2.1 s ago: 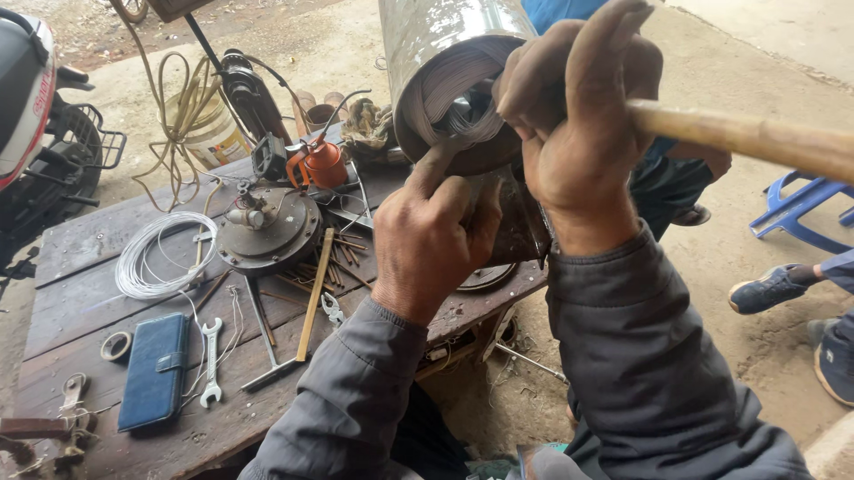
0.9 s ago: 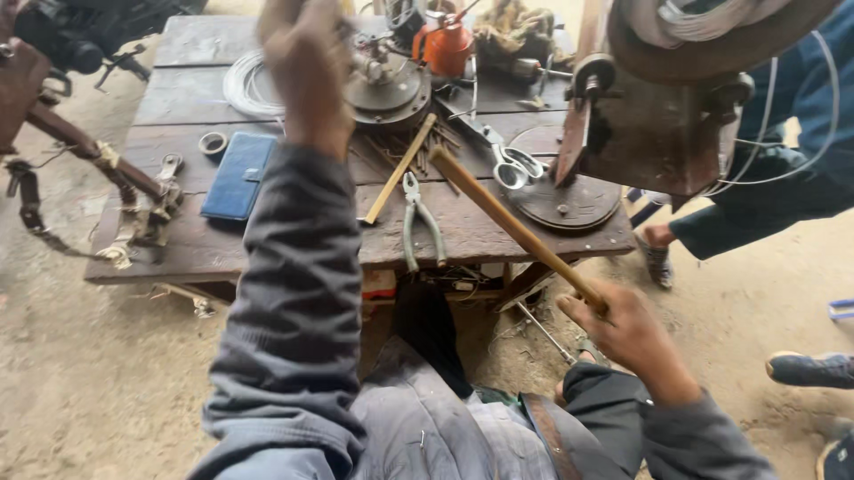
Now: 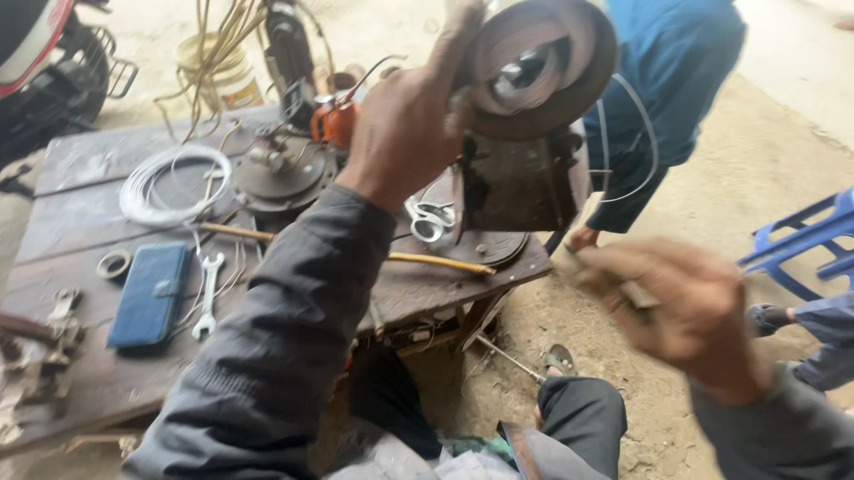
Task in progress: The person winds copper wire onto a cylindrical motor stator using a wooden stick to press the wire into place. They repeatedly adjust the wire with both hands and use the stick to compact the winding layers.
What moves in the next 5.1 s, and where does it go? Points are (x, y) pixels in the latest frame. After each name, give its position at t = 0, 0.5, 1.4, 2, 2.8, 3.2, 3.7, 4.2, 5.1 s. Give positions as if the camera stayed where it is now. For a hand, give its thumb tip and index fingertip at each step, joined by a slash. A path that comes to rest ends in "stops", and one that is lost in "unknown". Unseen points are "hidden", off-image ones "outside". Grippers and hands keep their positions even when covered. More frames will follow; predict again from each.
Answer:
cylindrical motor stator: (534, 56) (525, 23) (523, 26) (526, 31) (526, 32) (525, 31) (519, 28) (533, 41) (533, 54)
left hand: (478, 91)/outside (492, 54)/(517, 12) (495, 105)/(504, 110) (510, 98)/(509, 120) (512, 102)/(501, 113) (493, 113)/(490, 124) (479, 119)/(475, 133) (470, 132)/(445, 95) (506, 74)/(442, 22)
right hand: (573, 279)/(584, 255) (541, 126)/(548, 94) (576, 121)/(586, 126) (566, 105)/(578, 126) (560, 78)/(561, 91) (550, 97)/(549, 105) (527, 91)/(532, 111) (613, 144)/(638, 129) (549, 101)/(545, 98)

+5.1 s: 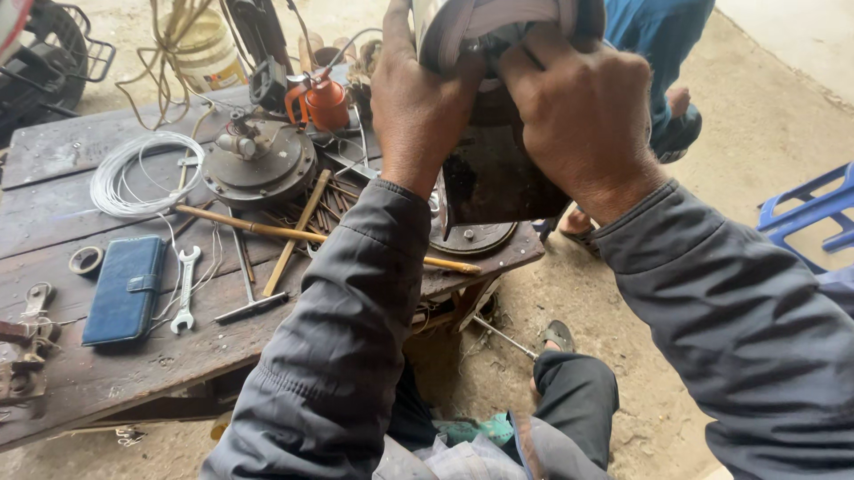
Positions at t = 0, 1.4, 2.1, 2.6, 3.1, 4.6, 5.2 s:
cylindrical motor stator: (507, 20) outside outside outside (541, 2) outside (517, 15)
rusty metal swivel cradle: (494, 173) (494, 173) (484, 175) (469, 102) (559, 184) stops
left hand: (480, 45)/outside (500, 82)/outside (455, 153)/(405, 99) (333, 63)/(292, 12) (357, 64)/(349, 60) (493, 185)/(489, 133) (530, 217)/(512, 164)
right hand: (526, 74)/(521, 71) (508, 45)/(528, 12) (514, 103)/(565, 38) (790, 228)/(816, 214) (683, 229)/(694, 209) (537, 70)/(527, 86) (557, 87)/(532, 75)

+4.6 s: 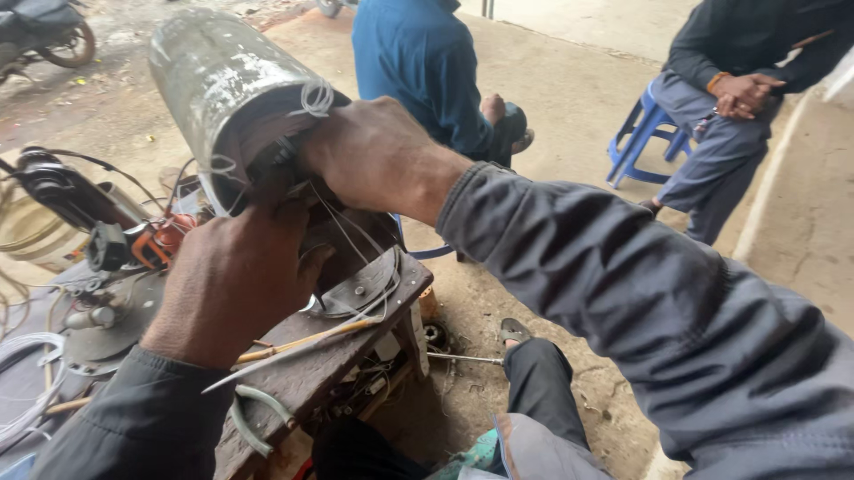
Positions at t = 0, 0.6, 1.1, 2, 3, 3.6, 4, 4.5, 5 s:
cylindrical motor stator: (247, 107) (267, 127) (282, 129) (286, 123) stops
rusty metal swivel cradle: (340, 240) (340, 240) (340, 240) (374, 238) (367, 238) stops
white lead wire: (344, 229) (344, 229) (344, 229) (344, 229) (344, 229) (364, 190) (378, 196) (469, 197) (503, 256)
left hand: (329, 257)/(305, 217) (371, 268)/(337, 232) (375, 277)/(331, 254) (339, 235)/(307, 152) (320, 199)/(314, 170) (325, 188)/(320, 175) (322, 189)/(320, 171) (320, 194)/(321, 167) (342, 260)/(326, 242)
right hand: (323, 152)/(325, 165) (340, 161)/(317, 159) (339, 174)/(315, 159) (387, 196)/(387, 182) (337, 158)/(327, 158) (410, 201)/(408, 203) (402, 221)/(433, 232) (635, 158)/(595, 185) (539, 196)/(522, 208)

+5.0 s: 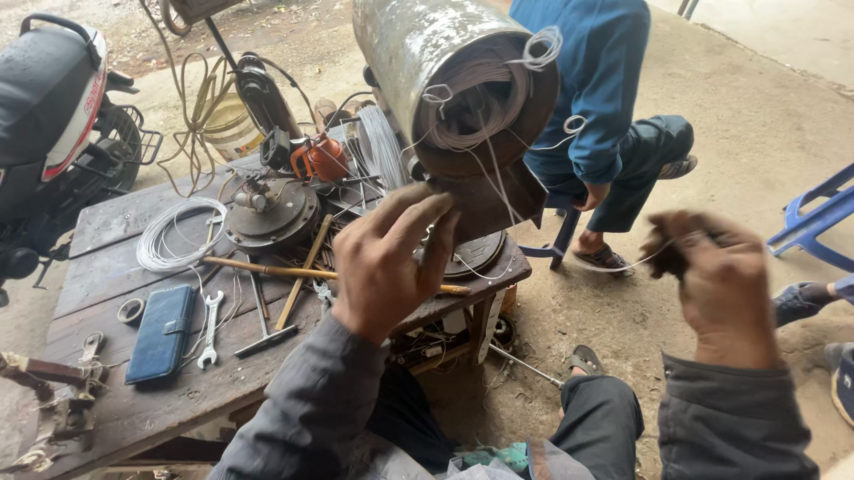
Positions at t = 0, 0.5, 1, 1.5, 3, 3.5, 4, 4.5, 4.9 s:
white lead wire: (614, 267) (534, 322) (506, 248) (510, 217) (498, 167) (499, 171) (481, 188) (481, 190) (477, 181)
left hand: (461, 210)/(453, 189) (531, 309)/(509, 289) (514, 289)/(489, 227) (515, 269)/(499, 223) (484, 200)/(493, 188) (476, 200)/(493, 197) (476, 201)/(496, 196) (476, 198)/(497, 192) (460, 188)/(481, 200)
right hand: (681, 218)/(654, 226) (581, 265)/(573, 277) (618, 232)/(721, 197) (550, 259)/(549, 233) (521, 155)/(534, 148) (523, 160)/(537, 157) (500, 214)/(508, 217) (513, 214)/(507, 201) (492, 209)/(499, 201)

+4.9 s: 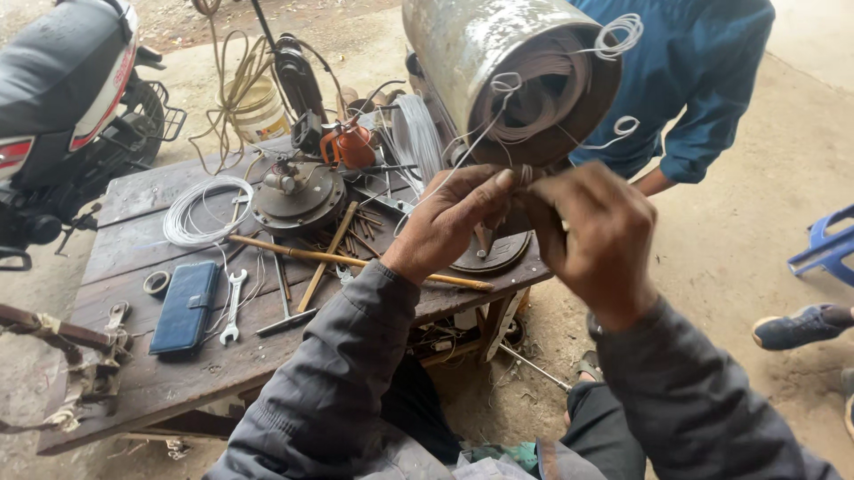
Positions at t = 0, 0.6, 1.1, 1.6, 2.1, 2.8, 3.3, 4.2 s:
cylindrical motor stator: (514, 60) (514, 60) (514, 60) (514, 60) (514, 60) (497, 65) (499, 64) (505, 74)
white lead wire: (526, 175) (523, 178) (518, 194) (496, 191) (496, 191) (495, 92) (497, 95) hidden
left hand: (508, 181)/(525, 195) (506, 193)/(517, 183) (472, 193)/(468, 198) (470, 210)/(432, 165) (543, 235)/(530, 204) (513, 165)/(517, 106) (475, 184)/(475, 156) (517, 183)/(505, 176)
right hand: (537, 204)/(545, 197) (520, 192)/(528, 163) (521, 246)/(527, 178) (554, 171)/(555, 149) (541, 158)/(551, 122) (524, 196)/(521, 165) (527, 142)/(524, 118) (593, 130)/(580, 105)

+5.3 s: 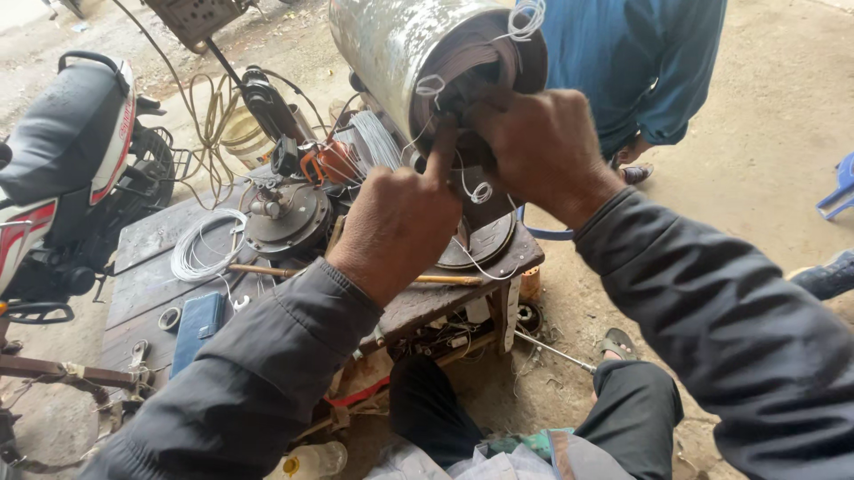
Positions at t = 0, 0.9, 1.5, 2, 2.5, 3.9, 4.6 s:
wooden stick: (354, 276) (354, 276) (368, 297) (530, 332) (538, 327) (767, 266) (547, 130)
cylindrical motor stator: (438, 60) (467, 108) (467, 108) (467, 108) (467, 108) (461, 86) (481, 96)
left hand: (434, 196)/(425, 193) (350, 232)/(332, 230) (396, 306)/(371, 272) (476, 284)/(472, 255) (496, 264)/(493, 239) (434, 91)/(415, 58) (476, 34)/(471, 17)
right hand: (466, 141)/(467, 119) (523, 266)/(525, 258) (482, 314)/(489, 301) (527, 337)/(520, 278) (570, 354)/(564, 298) outside (580, 35)/(526, 67)

